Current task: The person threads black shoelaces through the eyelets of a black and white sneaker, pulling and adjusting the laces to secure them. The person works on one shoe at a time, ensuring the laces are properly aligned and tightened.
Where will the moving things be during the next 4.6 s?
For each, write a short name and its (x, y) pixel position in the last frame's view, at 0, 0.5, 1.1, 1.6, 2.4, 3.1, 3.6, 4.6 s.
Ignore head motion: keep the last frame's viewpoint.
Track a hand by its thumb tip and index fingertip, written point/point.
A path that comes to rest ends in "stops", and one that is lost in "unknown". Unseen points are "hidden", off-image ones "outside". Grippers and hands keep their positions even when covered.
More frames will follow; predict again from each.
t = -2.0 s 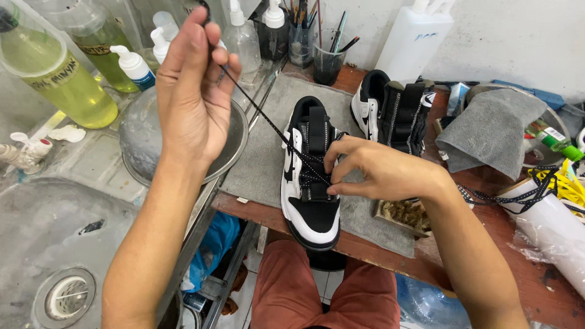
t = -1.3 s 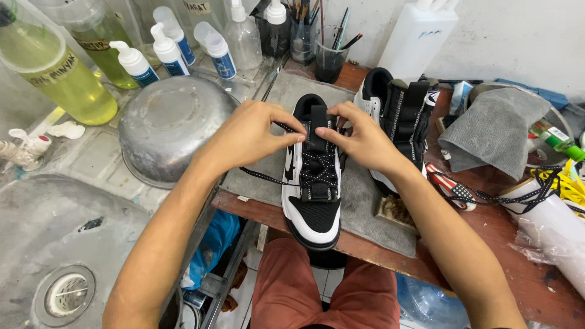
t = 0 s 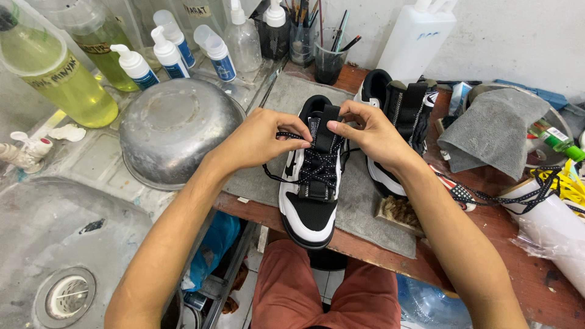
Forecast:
left hand: (307, 147)/(311, 141) (317, 150)/(318, 137) (311, 148)/(310, 134) (307, 151)/(310, 136) (306, 148)/(309, 117) (304, 151)/(304, 121) (298, 143)/(303, 130) (307, 148)/(311, 140)
right hand: (327, 126)/(331, 123) (335, 133)/(337, 122) (331, 154)/(325, 146) (329, 154)/(324, 143) stops

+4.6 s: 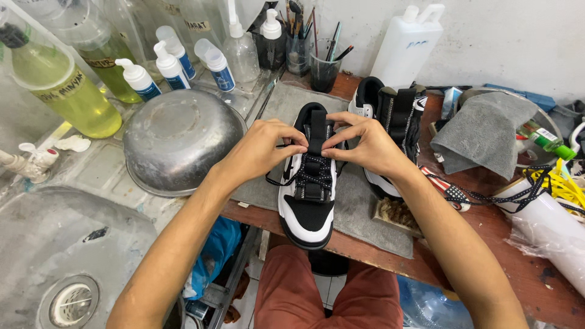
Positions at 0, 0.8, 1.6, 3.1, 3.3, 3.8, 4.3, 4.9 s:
black dotted shoelace: (312, 167) (312, 168) (321, 158) (333, 151) (332, 152) (333, 152) (325, 165) (322, 167)
left hand: (303, 152)/(307, 145) (309, 156)/(309, 139) (300, 161)/(306, 138) (308, 155)/(304, 149) (309, 154)/(305, 148) (309, 156)/(309, 153) (308, 157)/(310, 153) (301, 149)/(304, 132)
right hand: (324, 155)/(321, 144) (326, 154)/(321, 144) (455, 71)/(464, 66) (493, 80)/(508, 93) (503, 77)/(516, 88) (547, 70)/(535, 76) (419, 129)/(411, 117) (338, 149)/(339, 148)

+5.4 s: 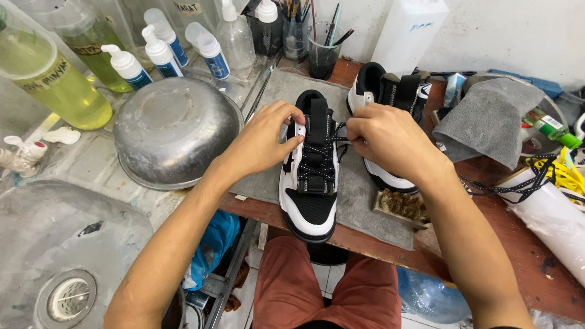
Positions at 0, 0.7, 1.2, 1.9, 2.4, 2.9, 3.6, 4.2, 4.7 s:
black dotted shoelace: (320, 155) (321, 143) (329, 139) (338, 143) (331, 156) stops
left hand: (299, 142)/(302, 124) (297, 104)/(299, 111) (320, 128)/(322, 106) (307, 133)/(328, 125) (310, 135)/(339, 136) (321, 136)/(320, 128) (318, 138)/(316, 135) (318, 140)/(320, 134) (323, 142)/(323, 136)
right hand: (356, 138)/(361, 141) (373, 96)/(369, 95) (506, 40)/(500, 35) (509, 41)/(524, 44) (336, 120)/(344, 110) (336, 139)/(334, 133) (335, 140)/(332, 138) (338, 138)/(329, 140) (334, 137)/(333, 124)

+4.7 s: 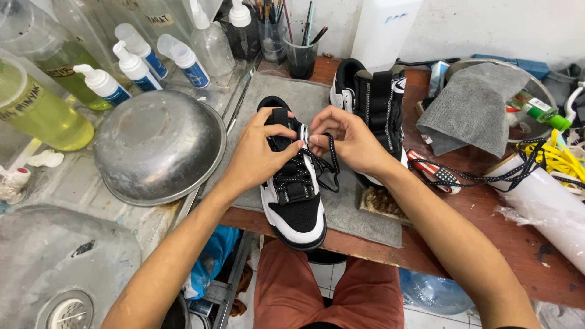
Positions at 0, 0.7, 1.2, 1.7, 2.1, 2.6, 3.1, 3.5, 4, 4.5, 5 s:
black and white sneaker: (291, 175) (291, 175) (290, 177) (284, 177) (285, 177) (284, 176) (284, 177) (276, 179) (274, 174) (286, 186) (286, 188)
black dotted shoelace: (307, 162) (308, 160) (303, 165) (287, 158) (287, 157) (291, 156) (285, 159) (283, 164) (282, 156) (295, 165) (307, 172)
left hand: (300, 146)/(299, 140) (296, 146)/(302, 140) (295, 145)/(293, 140) (236, 100)/(235, 104) (177, 78)/(177, 66) (271, 133)/(279, 115) (241, 105)/(241, 107) (270, 125)/(273, 83) (276, 115)/(271, 116) (294, 132)/(292, 123) (296, 171)/(301, 173)
right hand: (311, 139)/(310, 126) (311, 140)/(313, 131) (303, 142)/(294, 123) (311, 141)/(311, 138) (318, 140)/(317, 135) (325, 125)/(320, 126) (312, 150)/(290, 132) (301, 131)/(304, 134) (302, 132)/(303, 131) (311, 132)/(304, 119) (397, 68)/(413, 54)

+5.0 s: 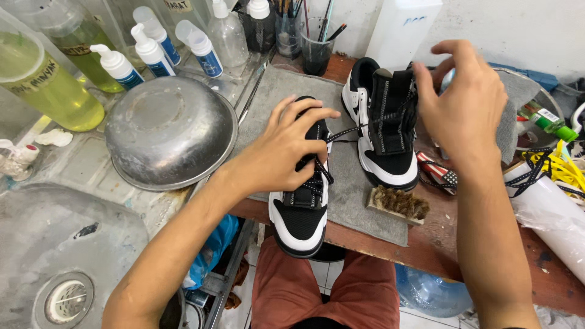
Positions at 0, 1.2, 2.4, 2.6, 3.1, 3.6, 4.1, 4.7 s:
black and white sneaker: (301, 178) (310, 169) (315, 170) stops
black dotted shoelace: (320, 164) (325, 148) (323, 159) (323, 158) (322, 161) stops
left hand: (311, 162)/(316, 164) (309, 113)/(310, 107) (320, 133)/(322, 126) (304, 149)/(297, 141) (303, 146)/(302, 140) (306, 146)/(309, 141) (308, 146)/(313, 140) (304, 155)/(311, 142)
right hand: (418, 66)/(435, 53) (501, 62)/(463, 60) (333, 138)/(325, 131) (334, 142)/(329, 135) (329, 143)/(323, 139) (324, 145)/(319, 126) (326, 145)/(321, 125) (324, 147)/(325, 129)

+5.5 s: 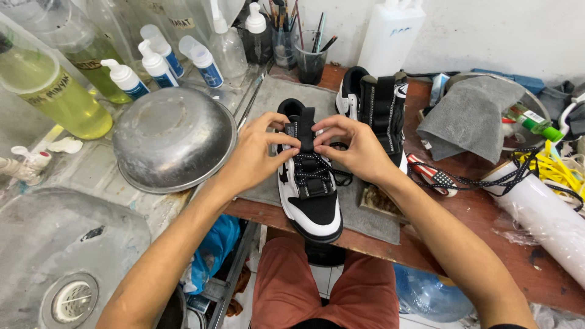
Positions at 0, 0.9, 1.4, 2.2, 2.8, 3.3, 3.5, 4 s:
black dotted shoelace: (314, 165) (312, 167) (306, 161) (304, 159) (304, 161) (301, 161) stops
left hand: (294, 154)/(301, 147) (293, 147)/(294, 147) (252, 106)/(251, 106) (280, 142)/(282, 144) (273, 127)/(272, 143) (278, 131)/(274, 148) (280, 143)/(271, 158) (263, 151)/(263, 134)
right hand: (317, 152)/(313, 130) (314, 151)/(313, 129) (316, 148)/(314, 126) (320, 153)/(321, 143) (319, 159)/(316, 142) (316, 138)/(309, 138) (317, 137)/(303, 140) (337, 118)/(328, 110)

